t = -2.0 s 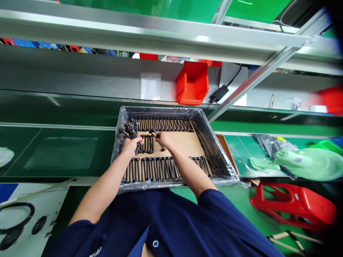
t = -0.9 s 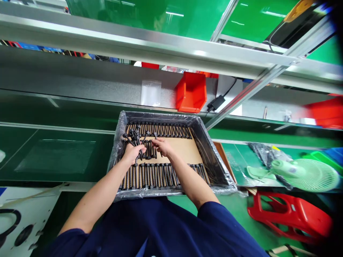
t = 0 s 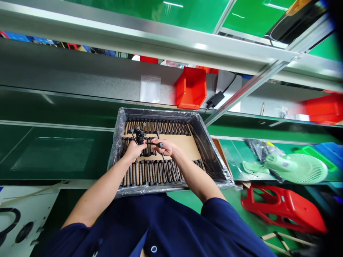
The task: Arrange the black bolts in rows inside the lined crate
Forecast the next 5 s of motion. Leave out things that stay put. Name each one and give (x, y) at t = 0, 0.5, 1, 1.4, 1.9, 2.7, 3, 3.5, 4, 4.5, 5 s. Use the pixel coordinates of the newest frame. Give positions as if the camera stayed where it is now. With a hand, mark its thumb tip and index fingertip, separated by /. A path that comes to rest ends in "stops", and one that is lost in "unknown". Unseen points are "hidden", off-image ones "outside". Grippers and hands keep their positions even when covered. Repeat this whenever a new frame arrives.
bunch of black bolts: (138, 137) (135, 137) (137, 137) (144, 138) (140, 138) (142, 139) (144, 141) (144, 140) (144, 139) (143, 140) (146, 142)
black bolt: hidden hidden hidden hidden hidden hidden (153, 146) (168, 140) (163, 147) (161, 147) hidden
black bolt: hidden hidden hidden hidden hidden hidden hidden (181, 141) (168, 145) (167, 144) (161, 139)
left hand: (147, 145)/(147, 143) (146, 144)/(144, 143) (148, 144)/(144, 143) (153, 146)/(149, 146) (150, 143)/(148, 145) (153, 145)/(149, 145) (154, 147)/(151, 147) (152, 145)/(151, 147) (153, 146)/(152, 148) (152, 146)/(151, 148) (157, 149)/(154, 149)
right hand: (152, 142)/(153, 142) (157, 147)/(160, 146) (156, 139)/(158, 142) (149, 144)/(151, 145) (159, 142)/(161, 141) (154, 137)/(155, 141) (150, 142)/(153, 143) (173, 138)/(178, 138) (164, 150)/(167, 150) (161, 146)/(164, 147) (156, 142)/(158, 145)

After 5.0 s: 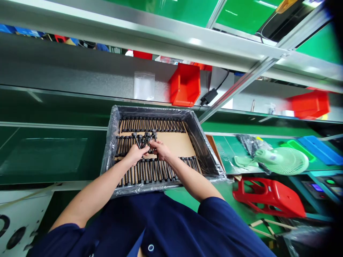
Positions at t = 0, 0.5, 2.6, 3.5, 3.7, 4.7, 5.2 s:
bunch of black bolts: (141, 141) (136, 138) (139, 139) (138, 140) (138, 140) (148, 133) (150, 136)
black bolt: (155, 137) (161, 141) (167, 139) (164, 141) (166, 140) (170, 139) (170, 139)
left hand: (152, 148)/(149, 148) (147, 144)/(146, 146) (149, 148)/(147, 150) (146, 146)/(145, 147) (147, 145)/(144, 146) (156, 134)/(154, 136) (160, 139)/(157, 140)
right hand: (150, 140)/(153, 143) (159, 145)/(162, 145) (164, 142)/(166, 142) (162, 144)/(163, 145) (161, 142)/(164, 144) (163, 139)/(167, 137) unknown

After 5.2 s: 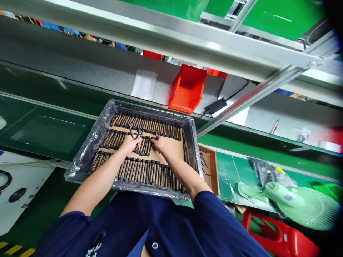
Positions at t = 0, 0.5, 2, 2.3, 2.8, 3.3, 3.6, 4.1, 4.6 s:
bunch of black bolts: (136, 133) (143, 139) (142, 136) (144, 139) (145, 137) (147, 137) (150, 139) (160, 146) (160, 148)
black bolt: (159, 142) (157, 143) hidden (161, 144) (164, 142) (161, 140) (165, 141) (205, 148) (248, 190)
left hand: (144, 138)/(142, 139) (152, 144)/(149, 144) (145, 141)/(145, 141) (150, 144)/(148, 142) (148, 142)/(147, 145) (149, 141)/(147, 147) (148, 143)/(150, 145) (157, 146)/(161, 146) (160, 148)/(161, 152)

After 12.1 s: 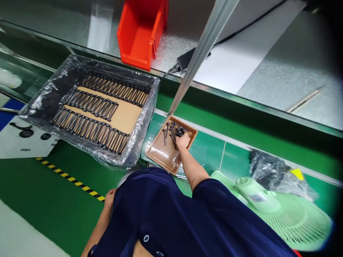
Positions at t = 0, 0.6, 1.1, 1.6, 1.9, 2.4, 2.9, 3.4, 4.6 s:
bunch of black bolts: (177, 133) (170, 132) (178, 139) (153, 120) (103, 106) (82, 93) (87, 95) (77, 86) (82, 93)
black bolt: hidden hidden hidden hidden hidden hidden (97, 103) (114, 106) hidden
left hand: (121, 188)/(118, 191) (120, 192)/(115, 195) (95, 188)/(95, 189) (118, 148)/(118, 132) (108, 116)/(112, 108) (85, 100)/(89, 97) (92, 104)/(94, 101) (84, 95)/(85, 93) (84, 106)/(89, 101)
right hand: (177, 138)/(182, 136) (167, 139)/(177, 131) (172, 142)/(177, 138) (142, 134)/(149, 121) (100, 121)/(106, 105) (87, 103)/(90, 103) (93, 107)/(97, 111) (111, 100)/(114, 105) (93, 92)/(99, 95)

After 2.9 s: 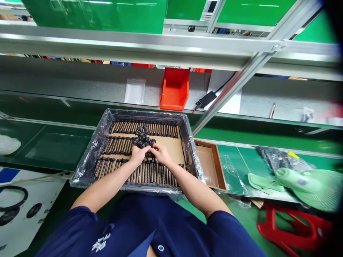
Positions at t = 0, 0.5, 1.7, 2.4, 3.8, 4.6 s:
bunch of black bolts: (142, 138) (134, 133) (142, 138) (138, 138) (141, 139) (142, 142)
black bolt: (152, 143) (167, 143) hidden hidden hidden hidden
black bolt: hidden hidden (151, 135) (162, 148) hidden hidden
left hand: (151, 146)/(148, 143) (143, 139)/(141, 137) (148, 149)/(149, 144) (146, 146)/(146, 144) (146, 150)/(145, 149) (148, 149)/(146, 146)
right hand: (150, 148)/(152, 151) (163, 138)/(164, 142) (151, 135)/(150, 136) (163, 151)/(162, 151) (165, 138)/(167, 139) (163, 142)/(164, 142)

